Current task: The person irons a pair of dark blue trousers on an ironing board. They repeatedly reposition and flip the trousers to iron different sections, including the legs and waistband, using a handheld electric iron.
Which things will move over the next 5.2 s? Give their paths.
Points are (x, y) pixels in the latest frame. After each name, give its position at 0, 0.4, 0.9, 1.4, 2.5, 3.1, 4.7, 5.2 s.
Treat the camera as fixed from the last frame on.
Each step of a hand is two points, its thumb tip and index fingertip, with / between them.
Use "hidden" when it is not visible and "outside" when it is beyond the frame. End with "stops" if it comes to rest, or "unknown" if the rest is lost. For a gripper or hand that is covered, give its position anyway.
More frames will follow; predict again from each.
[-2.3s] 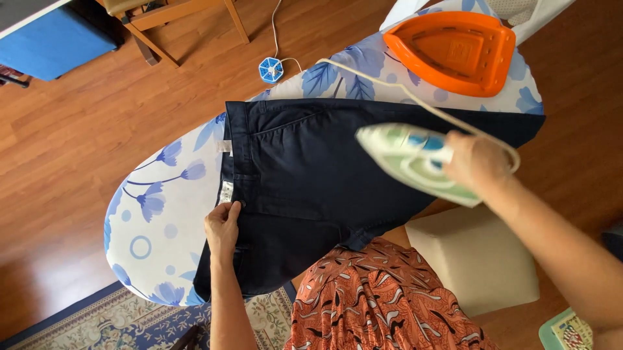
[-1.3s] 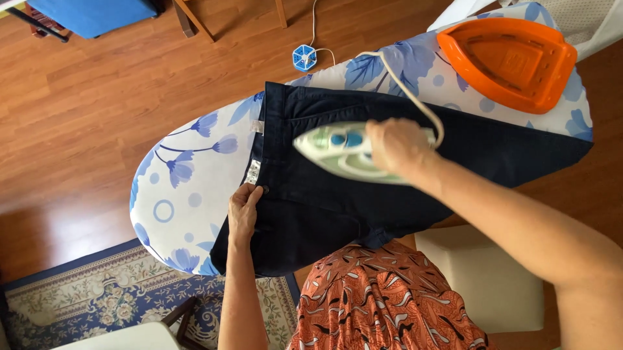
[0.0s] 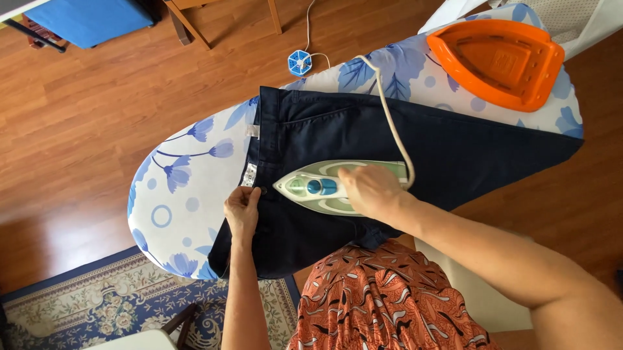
dark blue trousers: (355, 148) (350, 151) (353, 150) (355, 150) (359, 165) (365, 147) (161, 286) (27, 220)
green and white electric iron: (339, 187) (339, 190) (340, 190) (338, 191) (430, 208) (391, 180) (514, 54) (514, 54)
left hand: (257, 189)/(257, 196) (256, 189)/(257, 196) (257, 189)/(257, 196) (256, 188)/(256, 194) (285, 190)/(259, 181) (283, 154)/(259, 141) unknown
right hand: (357, 192)/(347, 181) (356, 191)/(348, 183) (356, 189)/(350, 183) (356, 189)/(349, 184) (458, 215)/(451, 206) (421, 177)/(420, 178) (432, 210)/(423, 209) (389, 114)/(381, 113)

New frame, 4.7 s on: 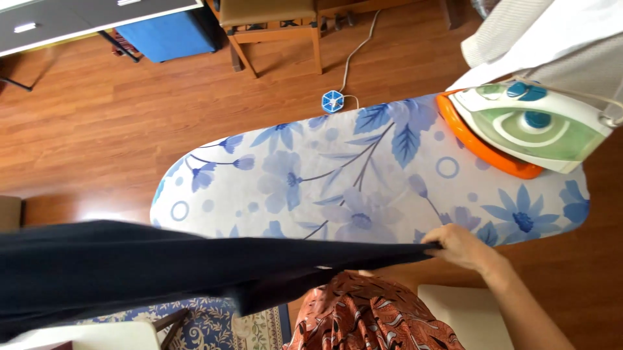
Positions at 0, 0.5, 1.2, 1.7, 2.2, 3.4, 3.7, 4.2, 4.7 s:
dark blue trousers: (165, 267) (85, 182) (252, 212) (257, 212) (249, 215) (234, 216) (228, 212) (223, 212) (240, 222)
green and white electric iron: (531, 124) (531, 124) (531, 124) (520, 124) (495, 153) (331, 208) (309, 204) (312, 213) (276, 191)
right hand: (427, 253)/(418, 250) (394, 154)/(386, 152) (461, 211)/(445, 197) (533, 140)/(554, 101) (491, 161)/(505, 137) (311, 212)/(317, 207) (270, 208)/(292, 195) (277, 227)/(296, 212) (239, 199)/(256, 186)

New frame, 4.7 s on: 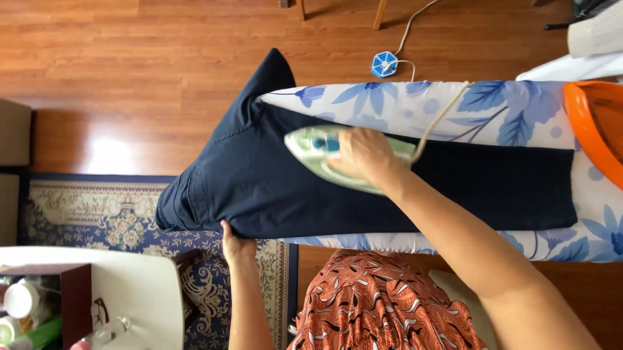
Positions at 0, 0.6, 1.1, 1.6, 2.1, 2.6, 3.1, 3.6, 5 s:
dark blue trousers: (292, 180) (298, 166) (298, 166) (298, 166) (298, 166) (298, 166) (298, 166) (298, 166) (304, 171)
green and white electric iron: (349, 157) (337, 154) (369, 176) (534, 186) (422, 204) (505, 176) (549, 205) (537, 188) (363, 178)
left hand: (222, 216)/(235, 213) (251, 221)/(210, 238) (302, 213)/(276, 205) (346, 207)/(341, 196) (332, 206)/(327, 190) (354, 207)/(350, 198) (357, 206)/(351, 196) (359, 206)/(352, 193) (159, 204)/(151, 223)
right hand: (329, 161)/(349, 149) (314, 151)/(336, 142) (354, 185)/(369, 170) (527, 193)/(549, 182) (421, 224)/(421, 208) (522, 185)/(517, 179) (582, 220)/(572, 214) (562, 195)/(559, 191) (345, 169)/(368, 179)

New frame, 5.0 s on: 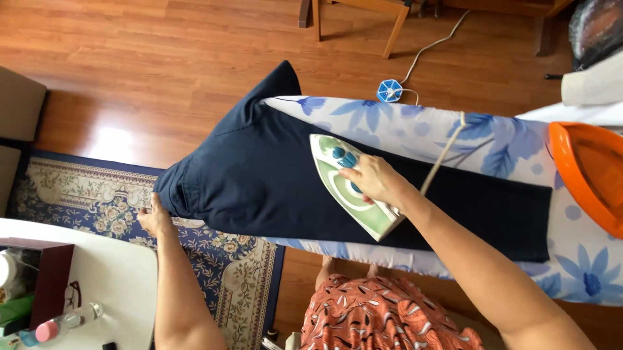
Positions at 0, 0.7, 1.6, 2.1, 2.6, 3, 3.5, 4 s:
dark blue trousers: (302, 180) (291, 184) (292, 187) (293, 196) (294, 186) (297, 165) (294, 176) (297, 180)
green and white electric iron: (354, 183) (301, 164) (289, 152) (284, 168) (314, 166) (311, 215) (321, 218) (370, 215)
left hand: (155, 187)/(144, 206) (144, 193)/(137, 199) (140, 198)/(137, 200) (132, 201)/(131, 202) (132, 201)/(131, 203) (133, 199)/(132, 201) (132, 199)/(130, 201) (128, 191)/(123, 193)
right hand: (338, 170)/(359, 183) (280, 149)/(305, 175) (265, 131)/(287, 153) (262, 159)/(292, 166) (293, 150)/(320, 161) (287, 219)/(315, 214) (307, 242)/(324, 226) (358, 235)/(368, 220)

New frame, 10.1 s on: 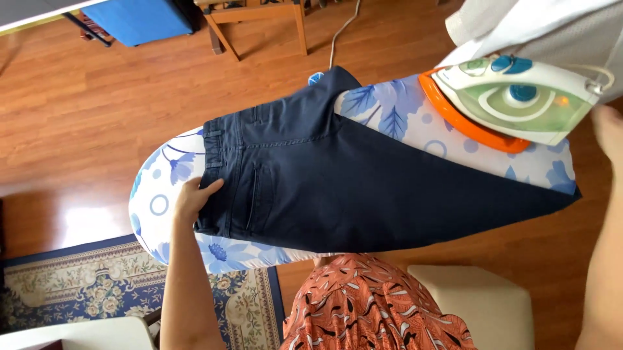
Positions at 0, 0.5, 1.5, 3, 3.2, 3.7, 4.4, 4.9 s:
dark blue trousers: (341, 185) (347, 186) (330, 165) (348, 200) (339, 163) (335, 186) (326, 186) (331, 205)
green and white electric iron: (518, 99) (510, 105) (325, 212) (310, 167) (331, 204) (387, 167) (384, 200) (254, 174)
left hand: (222, 180)/(217, 184) (219, 184)/(206, 174) (211, 215)/(208, 222) (203, 206)/(205, 213) (210, 206)/(206, 214) (207, 189)/(204, 194) (201, 191)/(206, 194) (203, 221)/(201, 222)
right hand: (593, 108)/(610, 120) (515, 108)/(558, 80) (319, 224)/(331, 207) (301, 168)/(322, 153) (322, 220)/(344, 202) (380, 171)/(405, 161) (384, 208)/(404, 193) (239, 175)/(261, 159)

